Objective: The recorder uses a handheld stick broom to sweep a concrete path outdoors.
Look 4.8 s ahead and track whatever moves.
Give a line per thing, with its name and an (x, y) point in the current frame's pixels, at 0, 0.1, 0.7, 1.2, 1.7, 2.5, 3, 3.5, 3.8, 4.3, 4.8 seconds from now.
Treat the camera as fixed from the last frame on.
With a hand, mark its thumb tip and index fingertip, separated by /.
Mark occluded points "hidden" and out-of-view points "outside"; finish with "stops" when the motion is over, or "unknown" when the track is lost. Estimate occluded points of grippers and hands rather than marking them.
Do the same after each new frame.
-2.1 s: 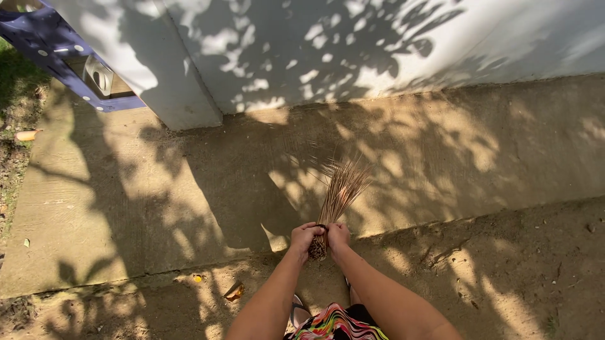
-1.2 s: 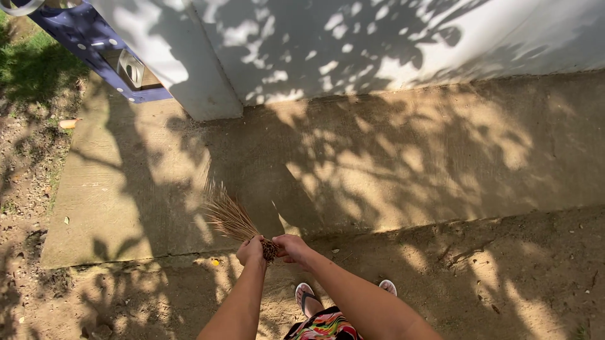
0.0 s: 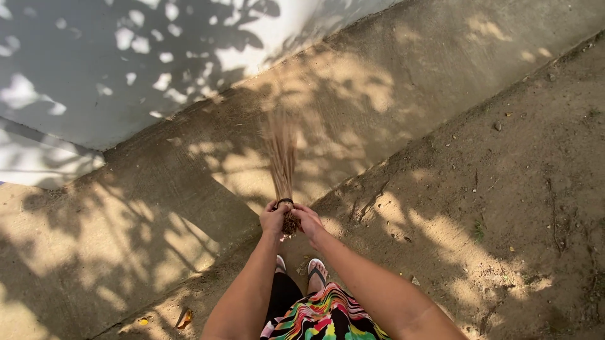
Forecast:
brown stick broom: (283, 178) (260, 179) (321, 169) (417, 166) (312, 115) (447, 226) (466, 227) (483, 262) (482, 198) (538, 223) (534, 183)
left hand: (288, 205)/(279, 200) (275, 202)/(266, 198) (334, 198)/(323, 187) (388, 195)/(388, 181) (336, 139)/(326, 137) (420, 238)/(420, 230) (446, 246)/(445, 242) (456, 260)/(454, 251) (460, 218)/(455, 205) (516, 212)/(518, 214) (521, 198)/(518, 194)
right hand: (294, 210)/(292, 205) (281, 210)/(277, 205) (338, 198)/(335, 200) (393, 188)/(394, 190) (340, 148)/(338, 150) (423, 233)/(422, 237) (465, 258)/(450, 253) (463, 262)/(454, 266) (477, 223)/(463, 222) (514, 220)/(501, 224) (533, 203)/(519, 204)

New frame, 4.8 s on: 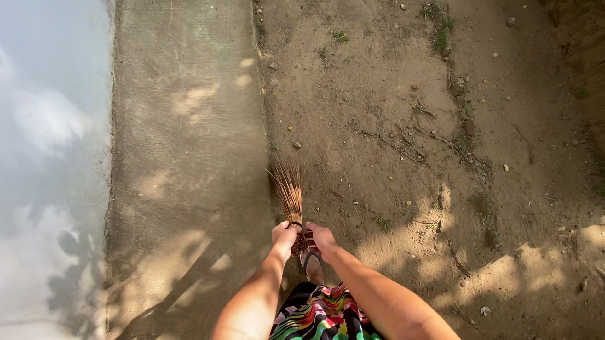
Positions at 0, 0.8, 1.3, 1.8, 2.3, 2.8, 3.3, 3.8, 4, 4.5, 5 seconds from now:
brown stick broom: (292, 205) (309, 139) (376, 138) (309, 107) (371, 111) (292, 78) (366, 93) (303, 54) (296, 63) (372, 92) (433, 95)
left hand: (300, 228)/(297, 222) (317, 162)/(313, 158) (359, 155)/(358, 154) (320, 127)/(307, 125) (346, 128)/(348, 125) (306, 93)/(301, 93) (350, 108)/(346, 107) (313, 77)/(300, 76) (313, 78)/(307, 81) (384, 108)/(378, 111) (401, 104)/(399, 102)
right hand: (309, 222)/(306, 230) (325, 163)/(321, 165) (367, 149)/(365, 155) (331, 128)/(325, 134) (349, 121)/(357, 131) (321, 89)/(315, 96) (355, 96)/(358, 105) (319, 78)/(315, 83) (321, 80)/(318, 87) (388, 104)/(381, 113) (403, 101)/(404, 107)

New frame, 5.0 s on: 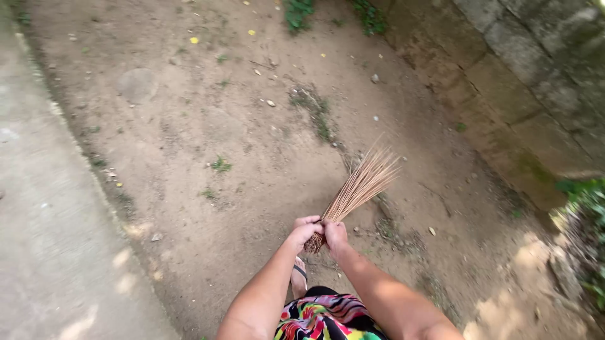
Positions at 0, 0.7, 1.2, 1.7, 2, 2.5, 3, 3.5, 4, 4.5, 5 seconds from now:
brown stick broom: (348, 198) (166, 222) (236, 154) (96, 160) (64, 187) (107, 160) (68, 171) (164, 128) (95, 151) (220, 112) (84, 109)
left hand: (321, 228)/(318, 216) (193, 228)/(191, 229) (218, 197)/(218, 186) (114, 183)/(111, 180) (83, 202)/(76, 202) (89, 188)/(94, 184) (86, 183)/(84, 183) (148, 156)/(151, 153) (120, 156)/(116, 159) (204, 131)/(206, 129) (102, 119)/(97, 122)
right hand: (322, 220)/(326, 223) (199, 226)/(199, 231) (221, 185)/(235, 186) (107, 180)/(112, 184) (82, 198)/(88, 206) (109, 179)/(116, 182) (85, 177)/(90, 186) (142, 146)/(158, 146) (139, 154)/(140, 158) (203, 124)/(218, 127) (95, 113)/(105, 120)

